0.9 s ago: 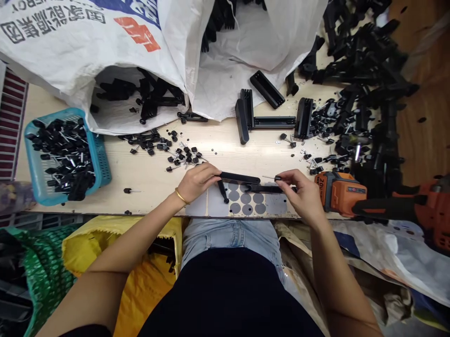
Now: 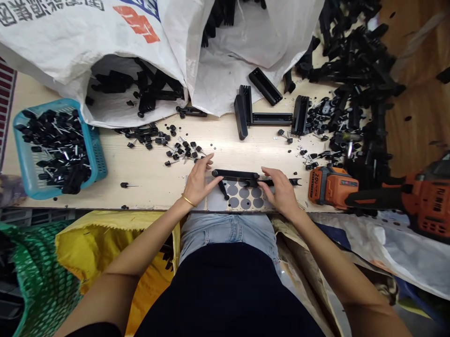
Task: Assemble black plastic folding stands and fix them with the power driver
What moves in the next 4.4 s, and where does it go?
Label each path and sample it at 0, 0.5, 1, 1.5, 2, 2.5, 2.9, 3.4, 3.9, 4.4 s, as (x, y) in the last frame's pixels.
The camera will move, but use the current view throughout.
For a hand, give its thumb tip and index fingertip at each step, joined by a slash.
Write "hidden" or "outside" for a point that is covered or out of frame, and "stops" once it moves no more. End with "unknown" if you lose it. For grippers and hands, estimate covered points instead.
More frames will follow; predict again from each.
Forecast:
black folding stand: (246, 177) (244, 174) (244, 176) (237, 171) (247, 184) (243, 230) (253, 227) (243, 149) (239, 143) (239, 143)
black plastic channel base: (246, 103) (246, 103) (246, 103) (246, 103) (246, 103) (246, 103) (246, 103) (261, 88) (285, 121) (295, 111)
black plastic channel base: (240, 117) (240, 117) (240, 117) (240, 117) (240, 117) (240, 117) (240, 117) (256, 98) (278, 126) (285, 116)
short black ball-end link: (192, 111) (192, 111) (192, 111) (192, 111) (192, 111) (192, 111) (192, 111) (192, 111) (197, 112) (222, 164)
left hand: (222, 176)/(214, 155) (224, 186)/(211, 165) (224, 184)/(211, 162) (227, 183)/(210, 159) (222, 188)/(243, 171) (241, 251)/(252, 214) (259, 251)/(253, 202) (255, 161)/(264, 149) (194, 114)/(198, 110) (220, 166)/(221, 158)
right hand: (258, 183)/(256, 170) (260, 183)/(252, 168) (227, 176)/(211, 161) (235, 173)/(222, 158) (256, 193)/(257, 186) (266, 246)/(269, 246) (247, 189)/(230, 186) (261, 109)/(257, 104) (298, 128)/(295, 125) (301, 121)/(306, 109)

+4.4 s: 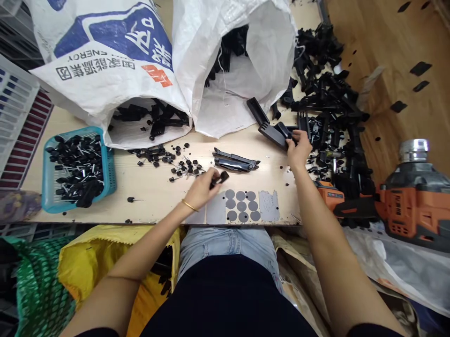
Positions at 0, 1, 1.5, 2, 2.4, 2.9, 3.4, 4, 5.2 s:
black plastic channel base: (281, 134) (284, 167) (246, 193) (246, 194) (242, 193) (242, 192) (243, 192) (241, 192) (239, 201)
black plastic channel base: (273, 138) (285, 131) stops
short black ball-end link: (219, 179) (231, 190) (235, 189) (230, 185) (233, 189) (235, 186) (238, 187) (235, 189) (226, 187)
left hand: (217, 181)/(219, 173) (232, 192)/(233, 184) (237, 191)/(236, 184) (232, 185)/(233, 177) (234, 190)/(234, 182) (234, 185)/(237, 178) (237, 186)/(240, 177) (237, 189)/(239, 179) (235, 203)/(249, 196)
right hand: (287, 142)/(289, 132) (285, 160)/(284, 156) (245, 200)/(245, 185) (246, 201)/(244, 183) (241, 197)/(240, 182) (242, 197)/(240, 180) (243, 197)/(240, 179) (241, 198)/(237, 181) (317, 140)/(331, 128)

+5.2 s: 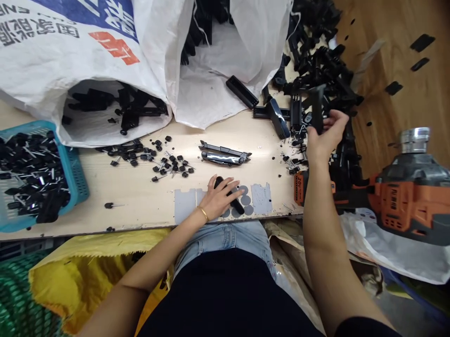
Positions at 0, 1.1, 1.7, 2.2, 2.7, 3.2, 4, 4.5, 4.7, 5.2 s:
black plastic channel base: (231, 198) (238, 197) (237, 215) (240, 217) (241, 211) (230, 188) (224, 184) stops
short black ball-end link: (217, 183) (236, 218) (241, 245) (245, 248) (240, 242) (218, 204) (211, 192) stops
long black forked arm: (317, 110) (264, 178) (250, 187) (264, 190) (261, 183) (259, 196) (259, 196) (259, 196) (258, 197) (262, 197)
black-headed metal pin: hidden hidden hidden hidden hidden hidden (185, 162) (195, 177) (197, 177) (205, 179)
black-headed metal pin: hidden hidden hidden hidden hidden hidden (283, 155) (249, 182) (243, 187) (240, 188)
left hand: (228, 199)/(242, 191) (238, 199)/(240, 195) (237, 227)/(238, 209) (235, 227)/(237, 213) (231, 221)/(238, 207) (223, 186)/(232, 179) (186, 163)/(188, 161) (197, 180)/(199, 175) (197, 179)/(199, 175) (204, 184)/(204, 180)
right hand: (312, 127)/(328, 113) (260, 190)/(261, 185) (244, 194)/(242, 207) (249, 198)/(248, 208) (248, 189)/(248, 202) (272, 178)/(269, 182) (279, 157)/(281, 147) (248, 184)/(245, 181) (246, 190)/(241, 188) (245, 192)/(239, 187)

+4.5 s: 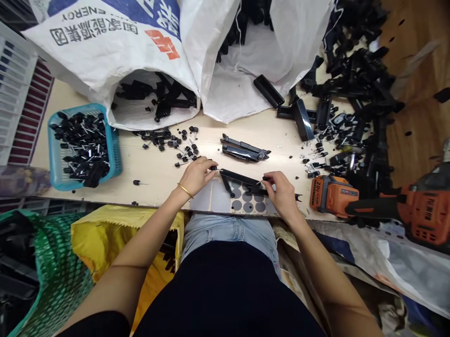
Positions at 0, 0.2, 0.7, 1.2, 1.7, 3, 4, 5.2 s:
black plastic channel base: (240, 178) (239, 178) (240, 179) (237, 182) (231, 178) (249, 192) (246, 213) (243, 221)
short black ball-end link: (227, 184) (227, 186) (228, 187) (227, 189) (227, 184) hidden (248, 238) (248, 242)
long black forked arm: (274, 194) (273, 195) (276, 196) (279, 193) (275, 193) (285, 190) (278, 173) (276, 171)
black-headed metal pin: (214, 168) (216, 169) (223, 172) (220, 176) hidden hidden hidden hidden
black-headed metal pin: (266, 179) (258, 183) (255, 184) hidden hidden hidden hidden hidden
left hand: (215, 171)/(218, 167) (216, 170)/(218, 167) (222, 176)/(221, 172) (217, 177)/(226, 168) (236, 194)/(217, 173) (244, 194)/(243, 189) (247, 193)/(256, 191) (253, 203)/(258, 197)
right hand: (264, 181)/(262, 177) (262, 186)/(257, 184) (260, 188)/(254, 182) (255, 191)/(251, 176) (232, 181)/(219, 169) (277, 187)/(272, 187) (264, 177)/(255, 192) (256, 180)/(251, 196)

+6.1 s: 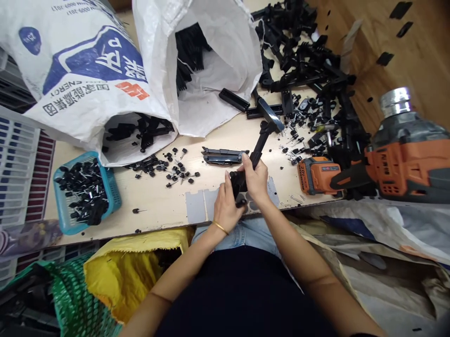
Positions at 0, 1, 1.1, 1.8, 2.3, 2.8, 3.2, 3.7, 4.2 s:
black plastic channel base: (237, 183) (238, 222) (237, 207) (224, 143) (224, 134) stops
black plastic channel base: (270, 114) (270, 114) (270, 114) (272, 117) (274, 143) (256, 177) (252, 187) (256, 188) (248, 182)
short black ball-end link: hidden (216, 218) (223, 208) hidden hidden hidden (211, 198) (222, 182) (228, 180)
long black forked arm: (258, 148) (225, 227) (229, 214) (227, 139) (227, 130) (223, 132) stops
left hand: (242, 201)/(226, 173) (232, 232)/(229, 199) (234, 219)/(232, 195) (242, 159)/(232, 136) (231, 150)/(225, 129) (159, 135)/(160, 131) (211, 190)/(215, 189) (226, 186)/(220, 174) (231, 183)/(229, 173)

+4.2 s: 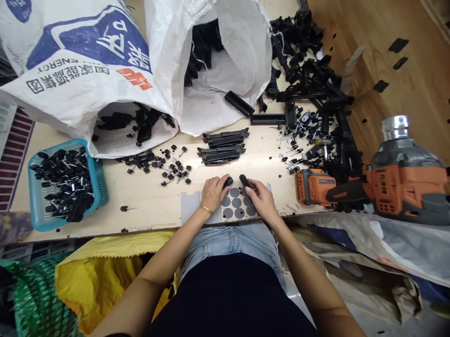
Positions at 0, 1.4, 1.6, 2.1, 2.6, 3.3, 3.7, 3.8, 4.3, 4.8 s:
black plastic channel base: (247, 186) (244, 185) (242, 182) (243, 183) (244, 191) (245, 178) (246, 172) (247, 172) (243, 171) (241, 173)
short black ball-end link: (228, 183) (234, 186) (235, 186) (236, 186) (236, 185) (237, 182) (239, 183) (239, 184) (227, 182) (218, 182)
long black forked arm: hidden hidden hidden hidden hidden hidden hidden hidden (271, 86) (277, 93)
left hand: (231, 187)/(229, 176) (235, 187)/(234, 180) (236, 189)/(235, 181) (237, 188)/(235, 180) (235, 186)/(236, 179) (240, 185)/(241, 178) (242, 182)/(244, 175) (240, 181)/(242, 174) (227, 182)/(230, 174) (231, 189)/(241, 186)
right hand: (245, 189)/(245, 180) (243, 193)/(241, 178) (243, 193)/(240, 178) (243, 193)/(239, 177) (243, 194)/(238, 178) (244, 193)/(240, 175) (245, 193)/(242, 174) (245, 193)/(242, 174) (244, 187)/(240, 174) (276, 99)/(277, 95)

